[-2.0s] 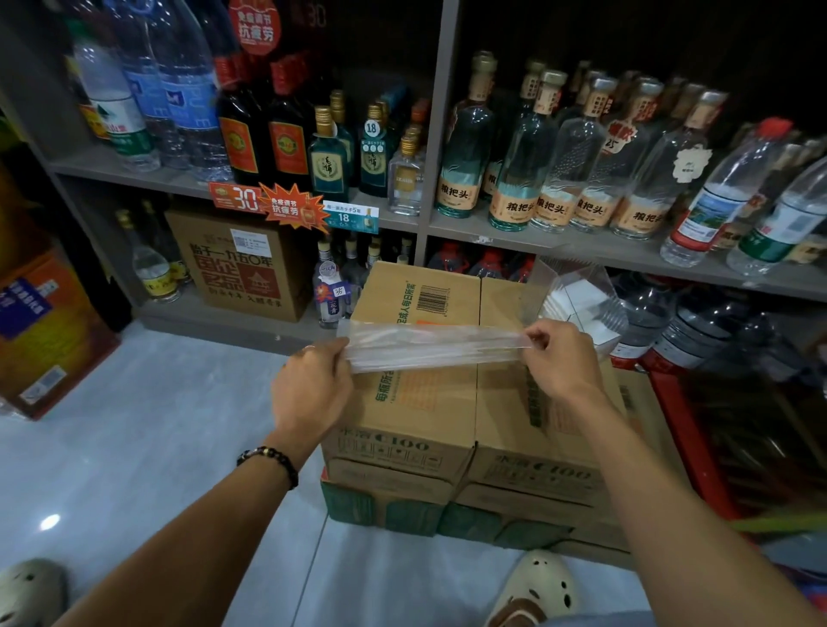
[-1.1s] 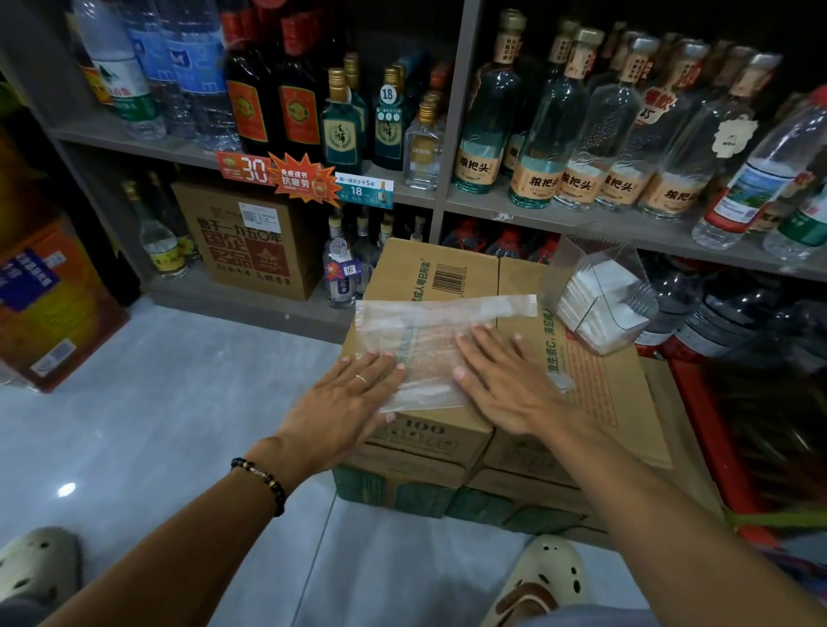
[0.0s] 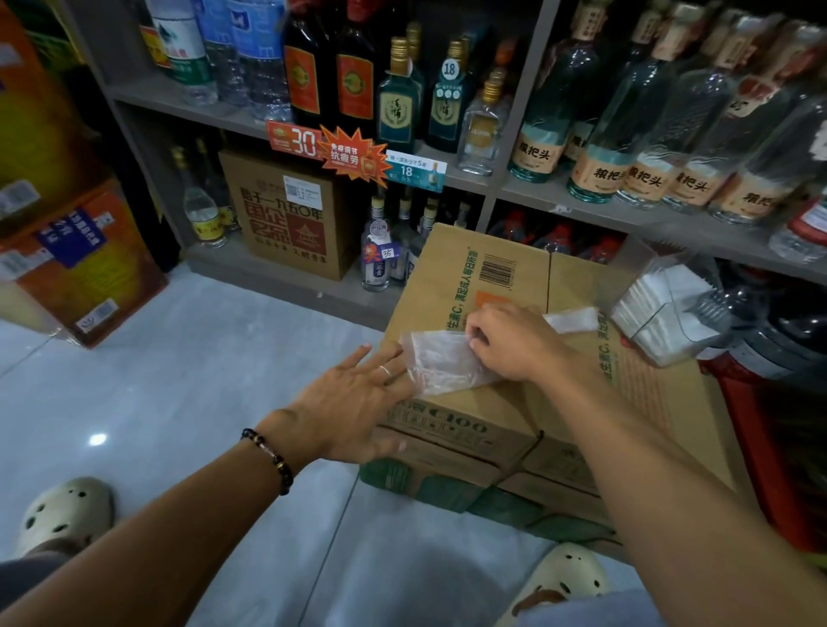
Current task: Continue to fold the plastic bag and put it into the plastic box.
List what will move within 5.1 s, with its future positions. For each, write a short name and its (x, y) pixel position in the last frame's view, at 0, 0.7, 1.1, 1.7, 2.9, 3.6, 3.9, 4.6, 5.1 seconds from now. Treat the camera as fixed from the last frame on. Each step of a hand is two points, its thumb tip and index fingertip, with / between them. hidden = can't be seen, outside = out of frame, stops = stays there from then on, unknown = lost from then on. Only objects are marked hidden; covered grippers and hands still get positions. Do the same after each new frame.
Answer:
translucent white plastic bag: (463, 356) (510, 339) (484, 354) (499, 358) (492, 353) (489, 355) (497, 359) (479, 356) (525, 353)
left hand: (409, 440)/(426, 373) (435, 370)/(429, 330) (433, 371)/(427, 334) (430, 368)/(430, 335) (429, 374)/(425, 344) (426, 377)/(428, 336) (432, 384)/(428, 343) (431, 418)/(432, 342) (457, 445)/(487, 369)
right hand: (475, 336)/(472, 345) (446, 346)/(441, 335) (518, 347)/(529, 310) (546, 381)/(535, 373) (538, 346)/(528, 329) (490, 389)/(501, 339) (529, 379)/(552, 330) (486, 387)/(493, 413) (537, 364)/(528, 373)

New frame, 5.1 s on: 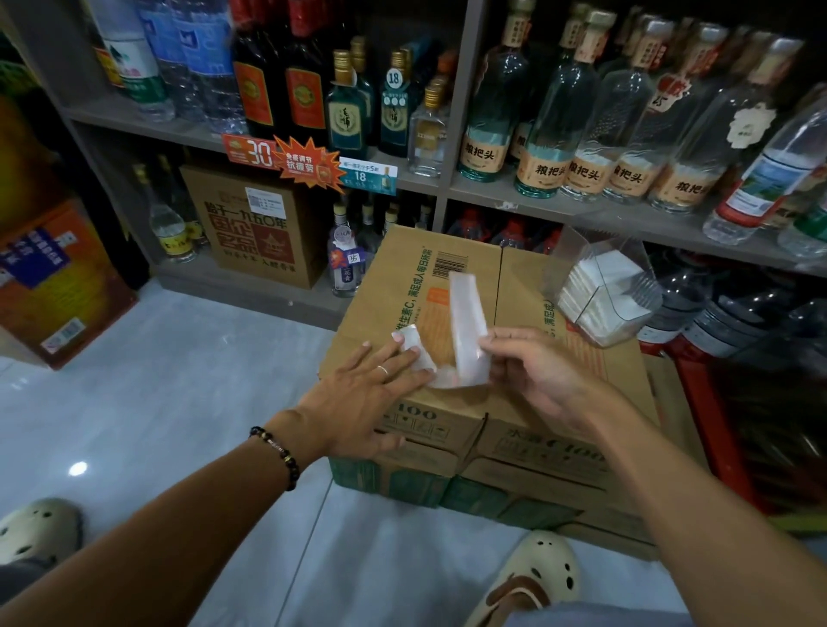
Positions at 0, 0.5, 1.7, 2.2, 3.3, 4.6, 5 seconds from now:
translucent white plastic bag: (465, 339) (431, 371) (418, 355) (443, 374) (432, 361) (429, 366) (416, 368)
left hand: (409, 433)/(434, 358) (397, 394)/(379, 344) (480, 408)/(474, 360) (422, 385)/(416, 335) (403, 428)/(420, 378) (419, 396)/(416, 362) (384, 394)/(378, 377)
right hand: (472, 348)/(465, 356) (443, 358)/(450, 382) (464, 446)/(468, 371) (473, 431)/(464, 381) (439, 336)/(431, 341) (425, 400)/(438, 346) (419, 406)/(434, 347)

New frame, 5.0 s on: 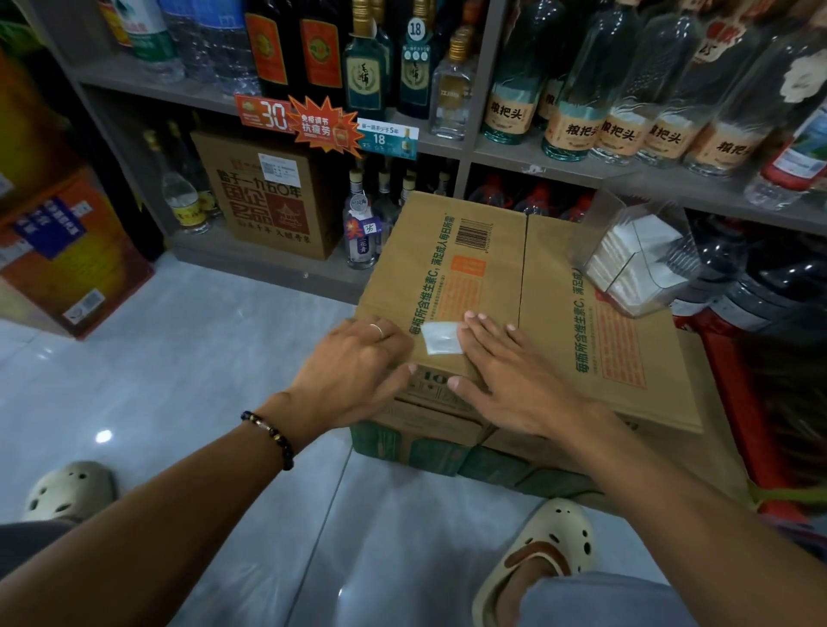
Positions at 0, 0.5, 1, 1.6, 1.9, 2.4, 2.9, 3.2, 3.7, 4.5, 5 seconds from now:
translucent white plastic bag: (442, 337) (410, 361) (545, 307) (668, 263) (658, 269) (643, 270) hidden hidden hidden hidden hidden
translucent white plastic bag: hidden hidden hidden hidden hidden hidden hidden hidden hidden (200, 584) (255, 449)
left hand: (412, 362)/(404, 345) (395, 343)/(390, 356) (505, 296)/(501, 293) (640, 249)/(626, 189) (639, 239)/(628, 187) (632, 243)/(625, 190) (595, 270)/(587, 243) (446, 371)/(435, 349) (212, 587)/(197, 579) outside (248, 517)/(236, 509)
right hand: (447, 375)/(460, 316) (419, 379)/(426, 318) (560, 307)/(553, 308) (697, 252)/(693, 264) (685, 252)/(683, 251) (646, 291)/(636, 268) (620, 275)/(617, 242) (468, 326)/(473, 292) (235, 482)/(250, 448) (247, 545)/(247, 554) (303, 415)/(297, 427)

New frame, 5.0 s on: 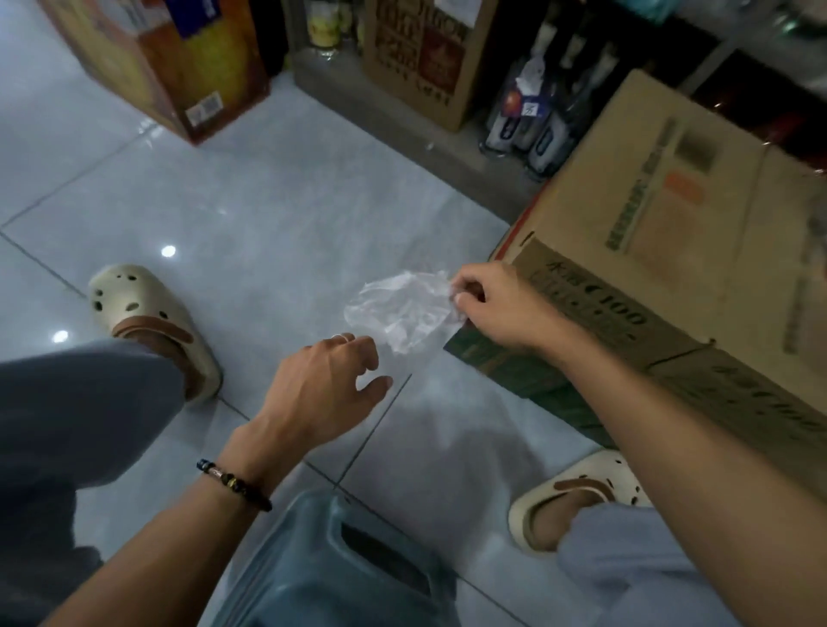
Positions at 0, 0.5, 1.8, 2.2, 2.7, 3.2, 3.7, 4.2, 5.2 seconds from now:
translucent white plastic bag: (403, 310) (651, 300) (691, 302) (683, 298) (673, 215) (700, 194) (719, 199) (736, 203) (779, 221)
left hand: (392, 372)/(377, 360) (584, 343)/(623, 249) (694, 238)/(639, 247) (770, 183)/(746, 195) (701, 84)/(698, 103) (617, 82)/(620, 101) (714, 292)/(682, 205) (663, 200)/(662, 184) (653, 226)/(677, 167)
right hand: (460, 294)/(450, 304) (722, 304)/(729, 303) (790, 258)/(813, 212) (767, 179)/(786, 151) (802, 213)/(800, 210) outside (770, 270)/(796, 225) outside outside

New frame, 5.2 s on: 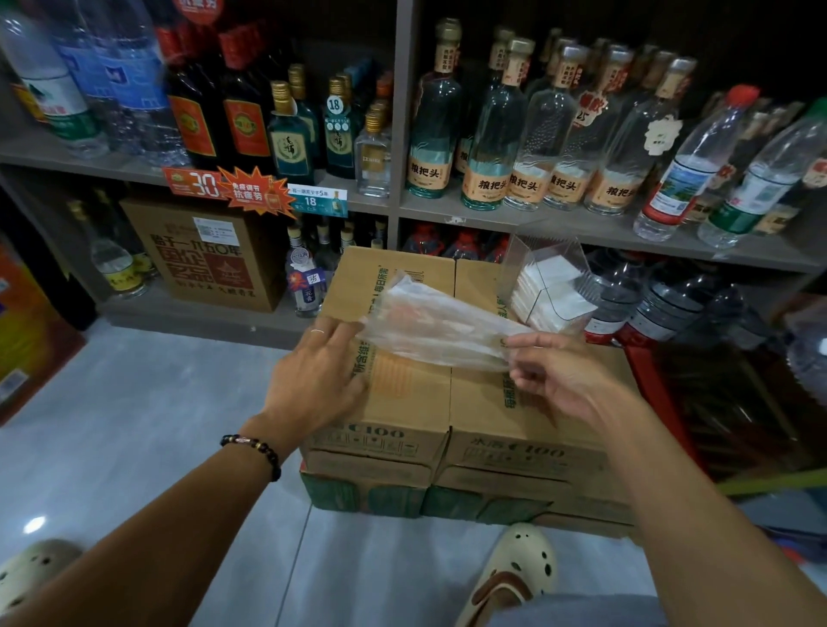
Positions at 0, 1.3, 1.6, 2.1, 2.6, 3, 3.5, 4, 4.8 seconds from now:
translucent white plastic bag: (439, 330) (426, 371) (427, 358) (410, 371) (400, 370) (462, 350) (427, 368) (436, 370) (428, 364)
left hand: (361, 369)/(358, 324) (369, 421)/(377, 388) (402, 406)/(399, 383) (349, 456)/(366, 378) (352, 390)/(345, 378) (377, 378)/(374, 341) (373, 382)/(377, 344) (390, 382)/(381, 372) (376, 367)/(372, 344)
right hand: (508, 361)/(503, 347) (455, 359)/(466, 333) (430, 410)/(424, 393) (433, 353)/(433, 363) (418, 354)/(416, 353) (394, 347)/(391, 333) (459, 365)/(480, 333) (460, 382)/(451, 378) (461, 354)/(457, 360)

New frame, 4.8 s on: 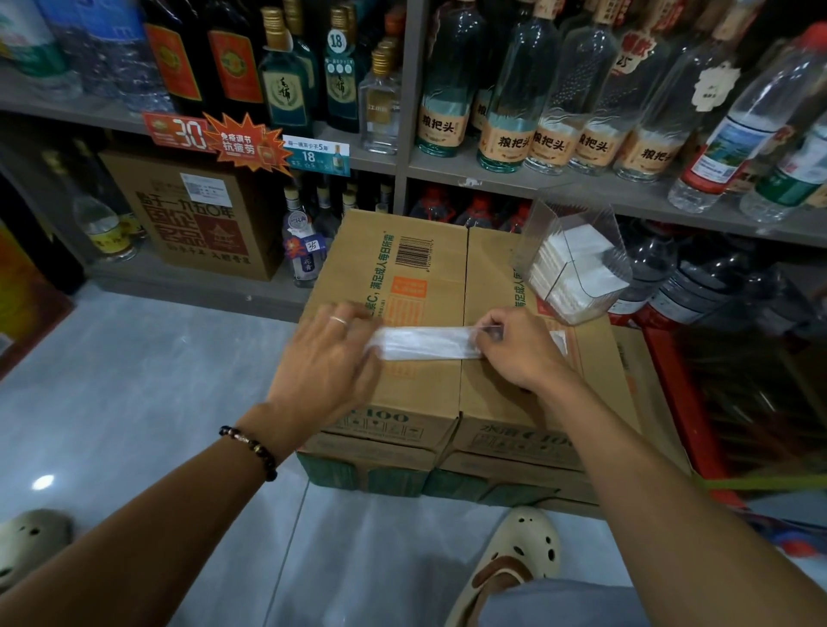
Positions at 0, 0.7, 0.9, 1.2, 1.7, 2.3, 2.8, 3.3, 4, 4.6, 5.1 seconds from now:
translucent white plastic bag: (437, 343) (472, 343) (465, 342) (442, 345) (427, 354) (405, 340) (425, 342) (393, 374) (414, 366) (442, 369) (427, 370)
left hand: (379, 344)/(374, 318) (382, 367)/(382, 319) (379, 369)/(381, 321) (380, 368)/(382, 323) (342, 419)/(349, 384) (365, 419)/(369, 334) (390, 428)/(406, 345) (356, 401)/(329, 319) (381, 411)/(368, 362) (460, 392)/(449, 337) (411, 406)/(404, 346)
right hand: (473, 332)/(469, 339) (392, 350)/(394, 317) (380, 371)/(395, 329) (447, 367)/(463, 321) (444, 380)/(448, 343) (419, 367)/(414, 384) (435, 339)/(429, 360) (413, 359)/(416, 380) (452, 352)/(448, 323) (447, 398)/(456, 342) (444, 398)/(456, 342)

